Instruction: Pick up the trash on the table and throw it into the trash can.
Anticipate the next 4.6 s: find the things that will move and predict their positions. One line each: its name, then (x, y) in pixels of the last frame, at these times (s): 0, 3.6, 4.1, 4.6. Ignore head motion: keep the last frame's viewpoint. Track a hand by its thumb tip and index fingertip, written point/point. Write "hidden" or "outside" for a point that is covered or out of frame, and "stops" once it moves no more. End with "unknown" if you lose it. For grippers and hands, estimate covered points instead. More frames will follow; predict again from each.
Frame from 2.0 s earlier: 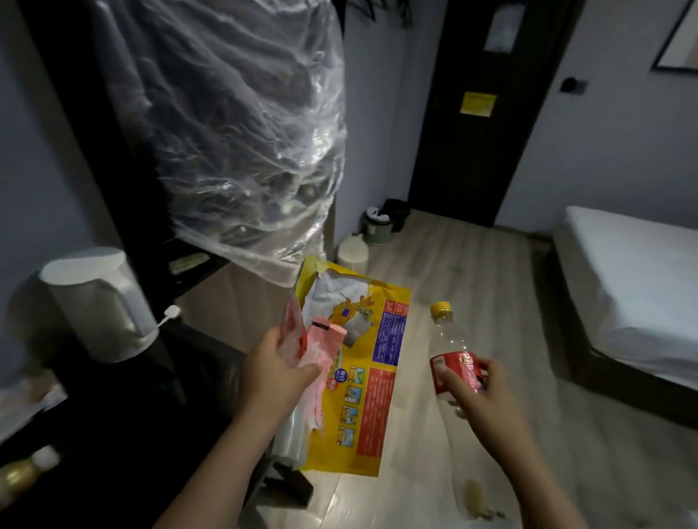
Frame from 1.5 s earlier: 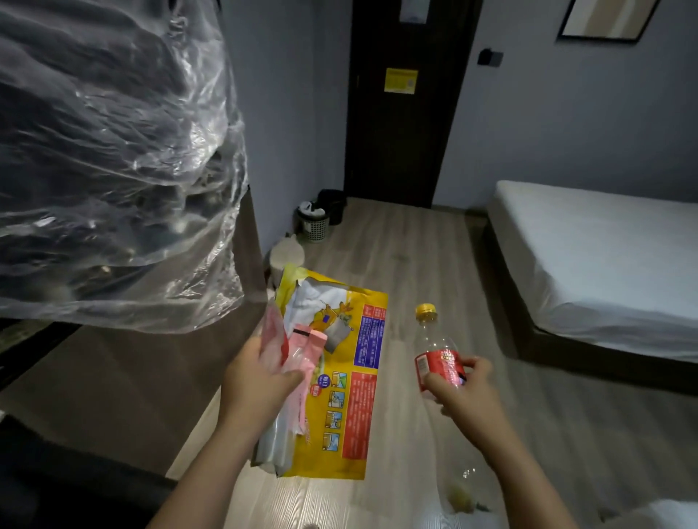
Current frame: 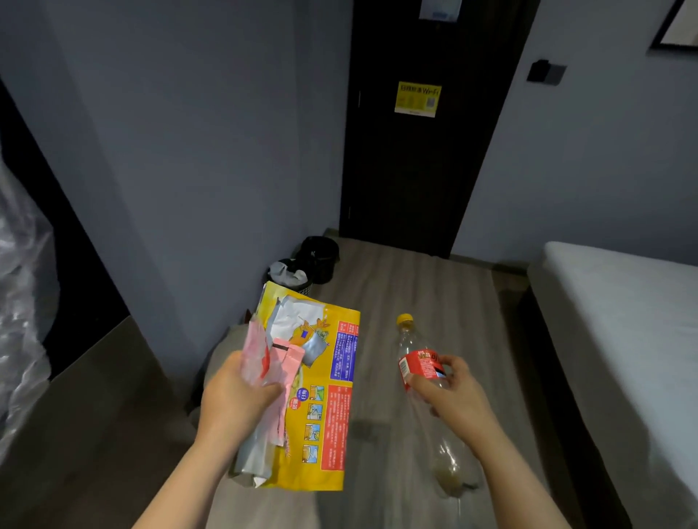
bundle of yellow and pink wrappers: (302, 387) (296, 244) (296, 267) (297, 270)
clear cola bottle with red label: (433, 404) (332, 230) (331, 247) (330, 245)
left hand: (282, 380)/(260, 364) (292, 241)/(290, 239) (298, 267)/(280, 261) (298, 266)/(288, 268)
right hand: (408, 374)/(432, 354) (322, 227)/(328, 230) (321, 245)/(327, 247) (320, 242)/(326, 243)

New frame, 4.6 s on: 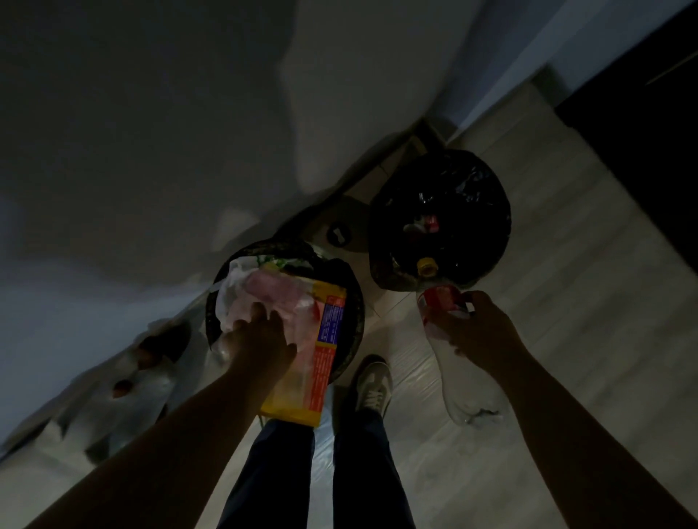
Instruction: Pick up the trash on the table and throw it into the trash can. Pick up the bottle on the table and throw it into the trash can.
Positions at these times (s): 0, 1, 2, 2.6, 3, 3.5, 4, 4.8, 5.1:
bundle of yellow and pink wrappers: (292, 338) (274, 376) (274, 376) hidden hidden hidden hidden hidden hidden
left hand: (296, 341)/(271, 312) (300, 293)/(296, 246) unknown
right hand: (422, 311)/(454, 294) (477, 308)/(495, 286) unknown

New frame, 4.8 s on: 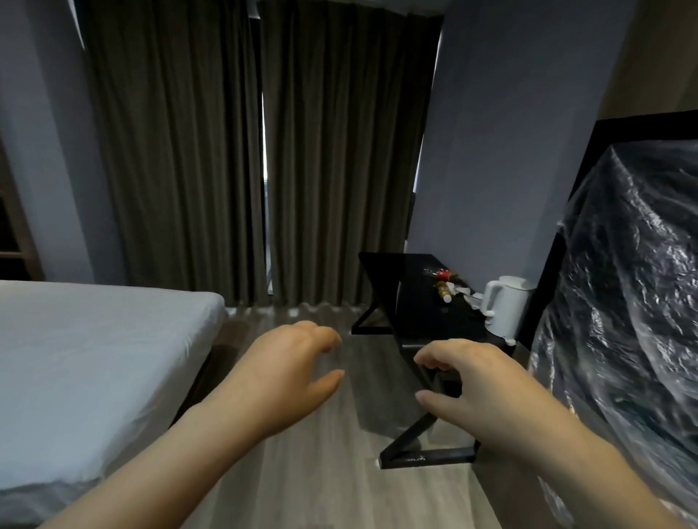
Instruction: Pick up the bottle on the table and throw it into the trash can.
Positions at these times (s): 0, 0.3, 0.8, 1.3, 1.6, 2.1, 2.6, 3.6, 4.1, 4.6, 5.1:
left hand: (350, 367)/(349, 333) (328, 325)/(330, 304) (340, 263)/(342, 254) (336, 246)/(339, 241) (336, 238)/(340, 234) (359, 233)/(363, 230) (374, 233)/(379, 231) (418, 239)/(423, 239) (427, 257)/(432, 257) (432, 269)/(441, 267) (428, 273)/(433, 272)
right hand: (411, 392)/(404, 354) (374, 345)/(373, 321) (376, 279)/(377, 267) (362, 258)/(365, 250) (356, 251)/(361, 245) (376, 244)/(382, 240) (388, 241)/(395, 239) (428, 251)/(435, 251) (436, 270)/(445, 273) (439, 284)/(451, 288) (430, 284)/(438, 290)

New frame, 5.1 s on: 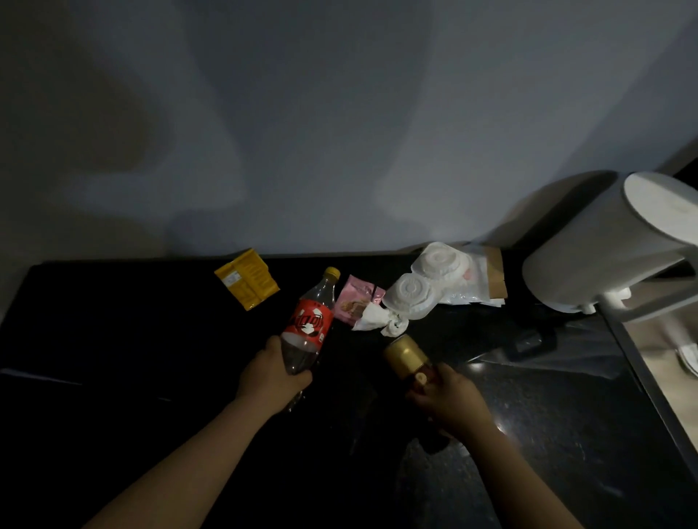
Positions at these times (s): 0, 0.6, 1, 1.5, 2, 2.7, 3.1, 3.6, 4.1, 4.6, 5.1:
clear cola bottle with red label: (305, 336) (385, 344) (639, 431) outside outside outside outside outside outside outside outside
gold drink bottle with white cap: (420, 377) (516, 438) outside hidden hidden outside hidden outside outside outside outside
left hand: (312, 374)/(284, 341) (398, 402)/(371, 349) outside/(644, 463) outside unknown
right hand: (408, 397)/(423, 374) (511, 436)/(514, 423) outside unknown

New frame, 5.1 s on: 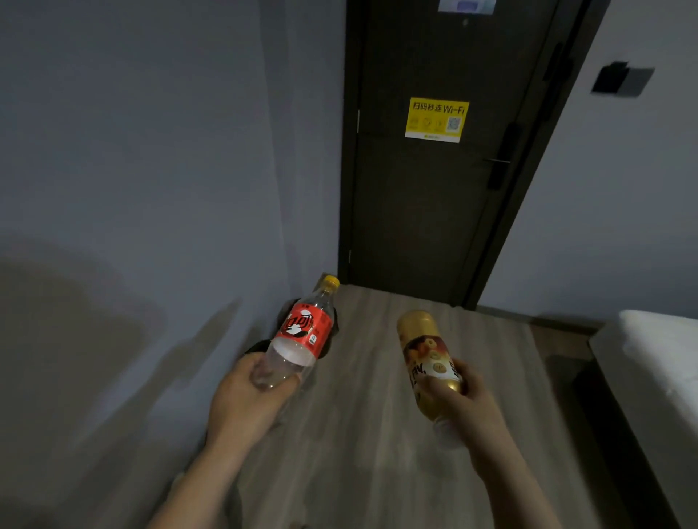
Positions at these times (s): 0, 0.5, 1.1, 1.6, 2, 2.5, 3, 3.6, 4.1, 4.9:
clear cola bottle with red label: (297, 342) (284, 269) (306, 249) (306, 257) (299, 272) (303, 295) hidden hidden hidden hidden
gold drink bottle with white cap: (430, 373) (381, 294) (373, 260) (362, 264) (350, 280) (338, 296) (333, 312) (319, 310) stops
left hand: (296, 377)/(277, 365) (287, 286)/(276, 283) (303, 255)/(300, 260) (308, 255)/(299, 261) (301, 268)/(289, 274) (307, 293)/(296, 301) (309, 309)/(298, 316) (301, 308)/(297, 313) (299, 277)/(296, 280) (269, 214)/(254, 213)
right hand: (423, 376)/(442, 354) (367, 277)/(381, 270) (366, 236)/(378, 242) (358, 247)/(364, 245) unknown

